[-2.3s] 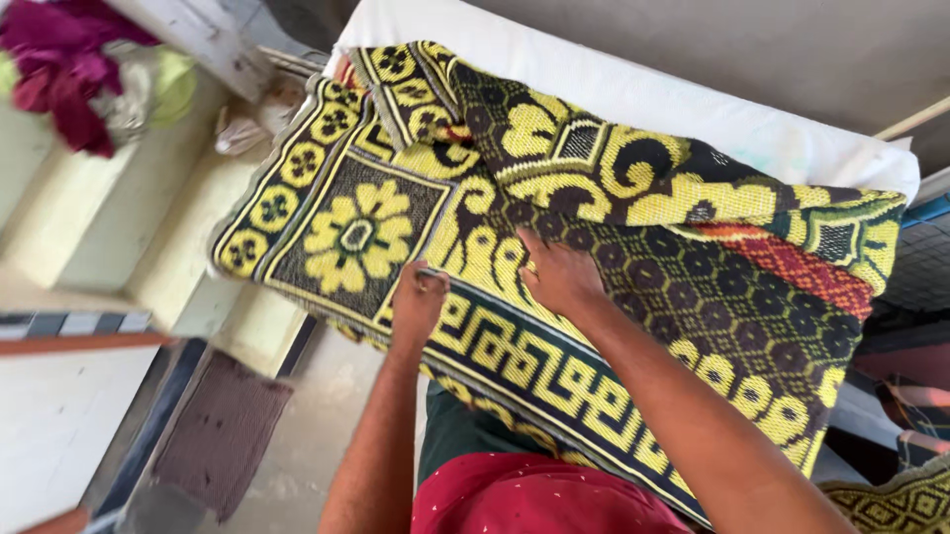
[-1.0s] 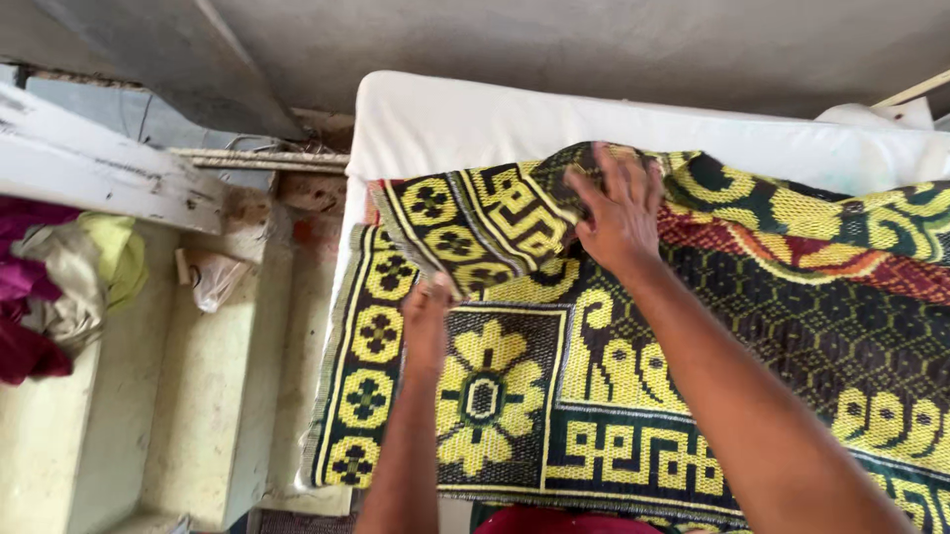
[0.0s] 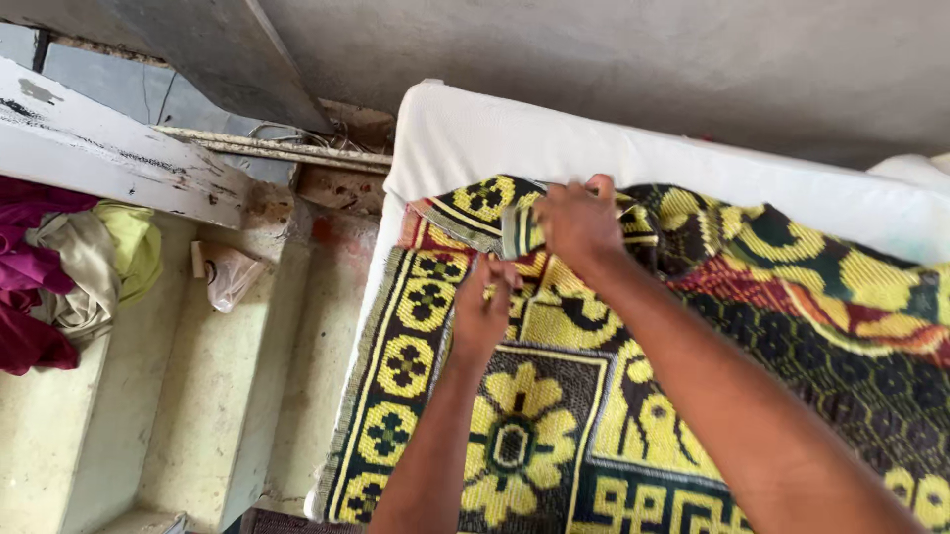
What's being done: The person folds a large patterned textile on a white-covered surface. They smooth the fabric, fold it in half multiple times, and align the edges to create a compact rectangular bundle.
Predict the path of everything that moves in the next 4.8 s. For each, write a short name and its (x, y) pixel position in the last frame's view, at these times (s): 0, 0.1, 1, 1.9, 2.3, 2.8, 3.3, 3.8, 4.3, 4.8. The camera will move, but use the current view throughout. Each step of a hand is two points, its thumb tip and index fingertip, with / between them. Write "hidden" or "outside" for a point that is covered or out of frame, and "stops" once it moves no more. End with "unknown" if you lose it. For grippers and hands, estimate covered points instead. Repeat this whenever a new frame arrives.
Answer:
yellow, black and red patterned blanket: (653, 349) (643, 352) (642, 344) (717, 427) (693, 425) (607, 485) (602, 417) (588, 446) (594, 437) (620, 457)
left hand: (511, 278)/(515, 275) (521, 285)/(524, 273) (419, 323)/(451, 310) (342, 428)/(345, 414) (384, 480)/(389, 468) (336, 511)/(342, 484) (381, 460)/(368, 440) (381, 507)/(384, 492) (367, 502)/(379, 492) (331, 522)/(308, 491)
right hand: (555, 220)/(550, 201) (559, 130)/(583, 118) (473, 295)/(452, 277) (546, 486)/(524, 452) outside/(498, 489) (397, 520)/(383, 497) (383, 518)/(376, 495) outside outside/(349, 523) outside/(373, 519)

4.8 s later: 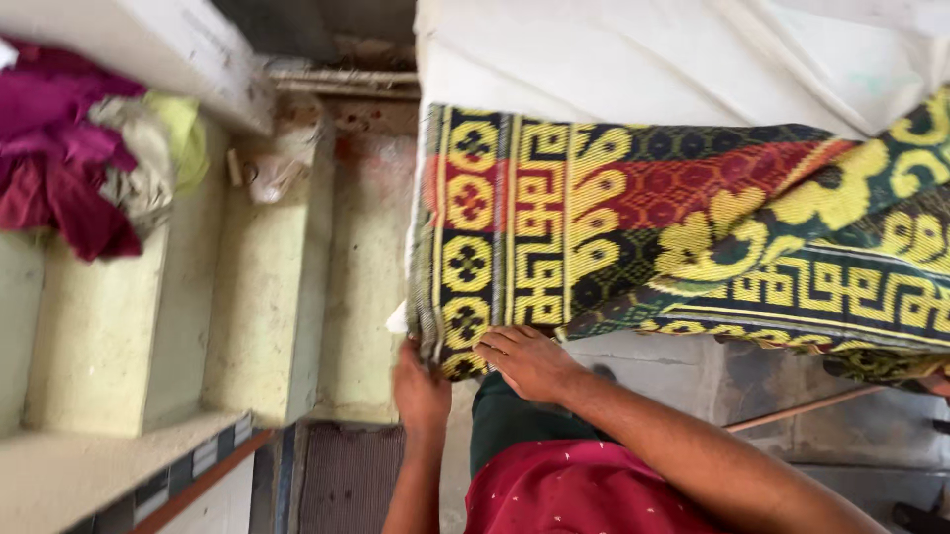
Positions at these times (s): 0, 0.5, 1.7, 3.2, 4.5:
yellow, black and red patterned blanket: (712, 245) (838, 224) (886, 193) (930, 250) outside
white cover cloth: (668, 62) (668, 62) (668, 62) (668, 62) outside
left hand: (435, 362)/(410, 337) (683, 305)/(694, 259) outside outside outside
right hand: (501, 367)/(479, 345) (696, 313)/(690, 287) outside outside outside

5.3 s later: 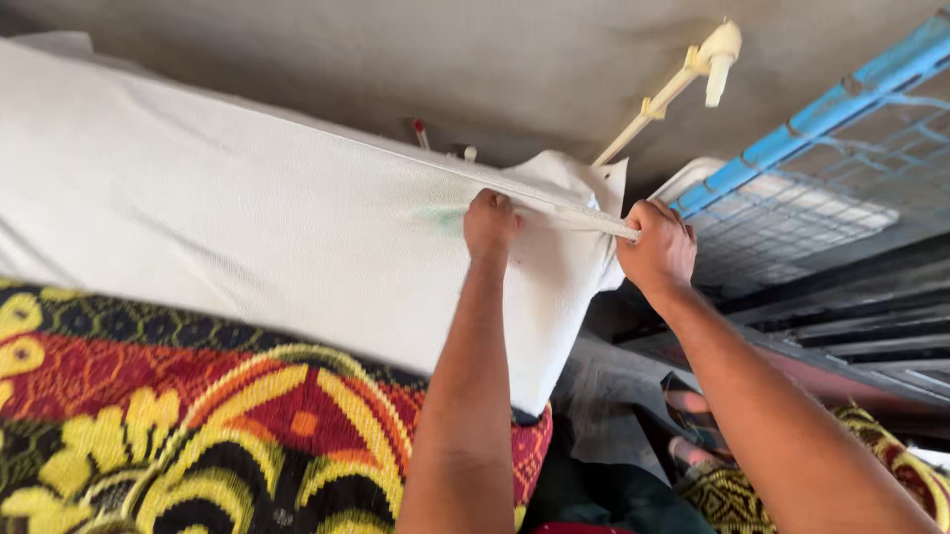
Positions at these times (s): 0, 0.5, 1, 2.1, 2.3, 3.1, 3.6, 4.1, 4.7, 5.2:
yellow, black and red patterned blanket: (252, 445) (252, 445) (252, 445) outside outside outside outside outside outside outside
white cover cloth: (297, 230) (306, 214) (278, 242) (418, 364) stops
left hand: (508, 194)/(512, 200) (548, 210)/(524, 174) (530, 210)/(506, 173) outside outside outside outside outside outside outside
right hand: (621, 229)/(634, 231) (598, 219)/(606, 196) (600, 182)/(602, 168) (586, 490)/(566, 448) (585, 493)/(567, 464) (670, 526)/(661, 503) outside/(722, 527) outside (675, 532)/(663, 480) outside

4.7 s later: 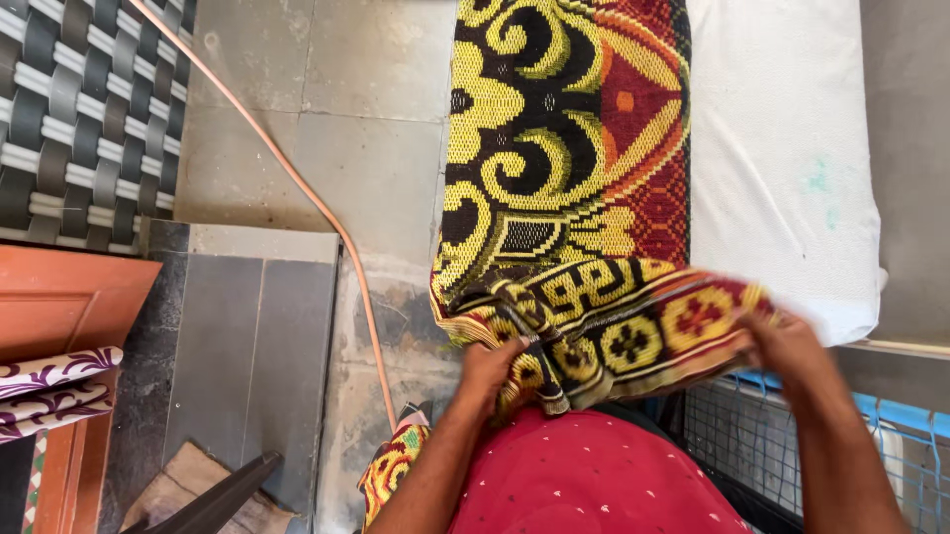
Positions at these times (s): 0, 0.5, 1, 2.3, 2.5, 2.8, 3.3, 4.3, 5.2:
yellow, black and red patterned blanket: (567, 163) (558, 161) (552, 166) (545, 157) (552, 147) (552, 158) (544, 165) stops
left hand: (524, 339)/(524, 335) (520, 383)/(514, 363) (516, 374)/(478, 338) (523, 377)/(477, 327) (521, 377)/(461, 321) (517, 379)/(520, 335) (514, 376)/(523, 343) (542, 386)/(556, 363) (543, 365)/(545, 349)
right hand: (737, 309)/(754, 303) (590, 353)/(596, 340) (550, 351)/(538, 329) (543, 384)/(532, 355) (560, 352)/(549, 328) (539, 424)/(514, 370) (570, 374)/(548, 340) (578, 341)/(553, 347) (555, 394)/(536, 372)

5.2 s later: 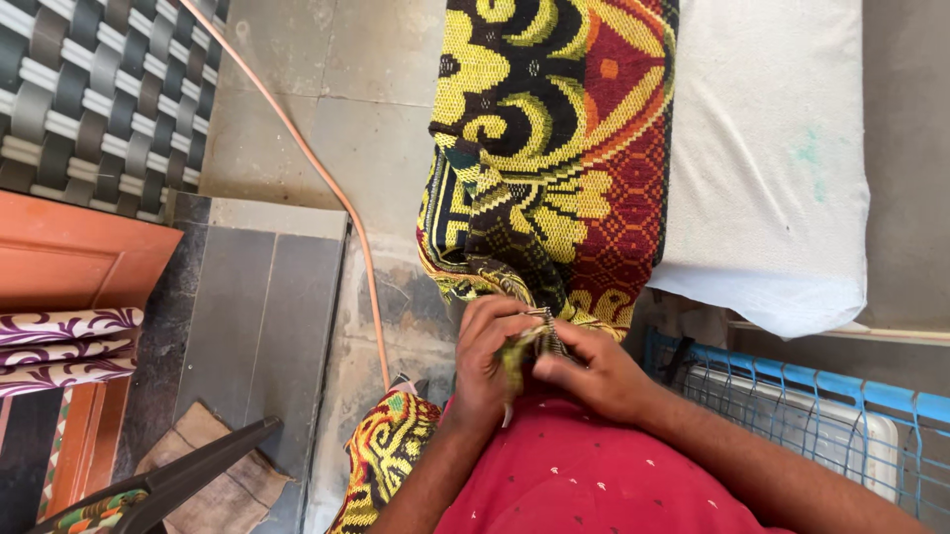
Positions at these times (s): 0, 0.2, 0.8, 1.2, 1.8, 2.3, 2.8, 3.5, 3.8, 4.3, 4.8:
yellow, black and red patterned blanket: (552, 133) (561, 126) (553, 93) (551, 92) (545, 96) (541, 96) (542, 111) (533, 116) (521, 109) (525, 112) (529, 115)
left hand: (533, 332)/(535, 316) (545, 332)/(545, 293) (494, 281)/(517, 267) (437, 282)/(458, 263) (475, 250)/(451, 241) (477, 247)/(461, 249) (431, 237)/(415, 228) (429, 279)/(425, 266) (435, 293)/(454, 265) (446, 301)/(434, 289) (411, 324)/(437, 301)
right hand: (543, 363)/(527, 340) (559, 328)/(543, 319) (658, 340)/(635, 326) (610, 350)/(595, 337) (577, 349)/(551, 334) (556, 339)/(526, 322) (535, 345)/(509, 326) (543, 336)/(517, 328) (543, 332)/(514, 325) (586, 317)/(569, 316) (549, 349)/(526, 331)

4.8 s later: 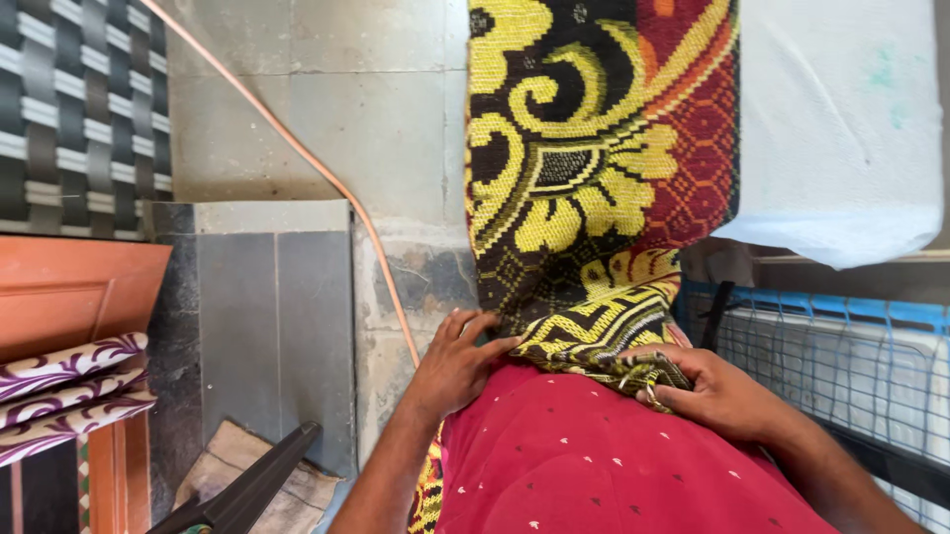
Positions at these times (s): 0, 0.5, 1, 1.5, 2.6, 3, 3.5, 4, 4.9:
yellow, black and red patterned blanket: (601, 133) (608, 124) (592, 104) (599, 113) (594, 88) (588, 71) (588, 52) (585, 13) outside
left hand: (490, 366)/(516, 341) (599, 337)/(604, 310) (586, 307)/(615, 281) (553, 239)/(574, 214) (536, 160)/(530, 162) (483, 192)/(473, 191) (456, 154)/(450, 141) outside (481, 73)/(464, 62)
right hand: (652, 387)/(621, 368) (663, 312)/(644, 295) (658, 349)/(668, 315) (628, 332)/(657, 294) (793, 279)/(791, 265) (778, 286)/(776, 257) (813, 223)/(812, 205) outside (607, 85)/(617, 36)

